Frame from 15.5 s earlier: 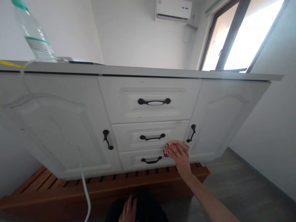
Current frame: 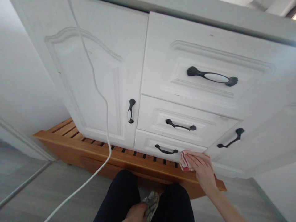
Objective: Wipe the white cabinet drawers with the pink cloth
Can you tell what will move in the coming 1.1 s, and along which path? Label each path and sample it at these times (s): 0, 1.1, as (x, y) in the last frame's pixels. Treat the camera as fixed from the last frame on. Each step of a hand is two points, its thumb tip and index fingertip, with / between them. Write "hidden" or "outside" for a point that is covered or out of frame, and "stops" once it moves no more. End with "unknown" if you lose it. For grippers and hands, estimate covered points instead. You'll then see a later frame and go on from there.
pink cloth: (190, 160) (133, 143)
right hand: (195, 164)/(187, 154) (138, 148)/(132, 142)

